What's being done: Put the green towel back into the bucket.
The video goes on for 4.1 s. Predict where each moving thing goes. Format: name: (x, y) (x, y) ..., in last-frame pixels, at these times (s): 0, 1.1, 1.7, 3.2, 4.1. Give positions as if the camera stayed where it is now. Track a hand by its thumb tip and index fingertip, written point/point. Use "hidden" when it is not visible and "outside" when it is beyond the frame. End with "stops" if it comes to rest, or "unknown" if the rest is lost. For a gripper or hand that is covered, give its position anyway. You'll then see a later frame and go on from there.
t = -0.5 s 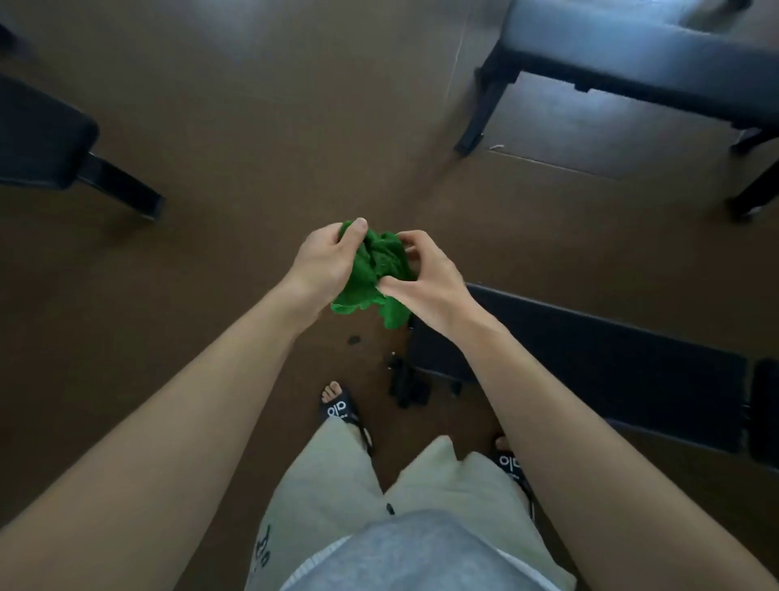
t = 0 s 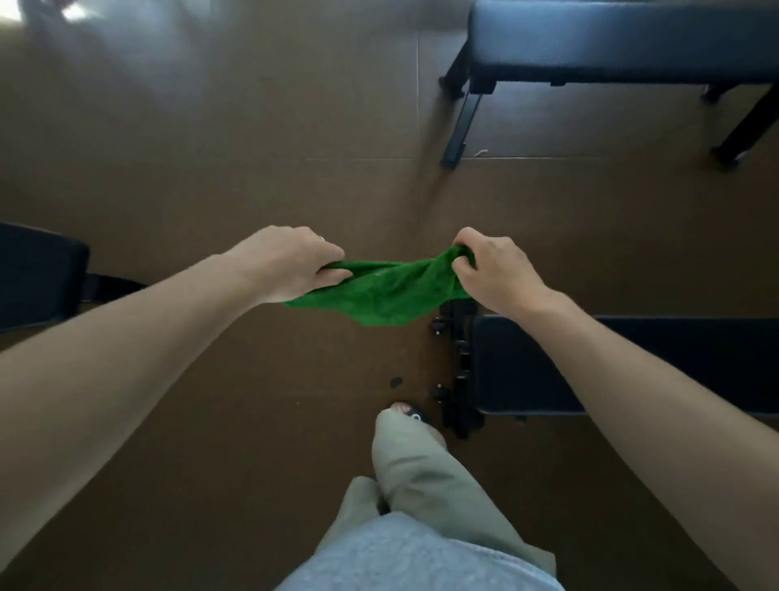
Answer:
green towel: (387, 290) outside outside outside outside
left hand: (350, 265)/(315, 271) outside outside outside outside
right hand: (462, 255)/(457, 256) outside outside outside outside

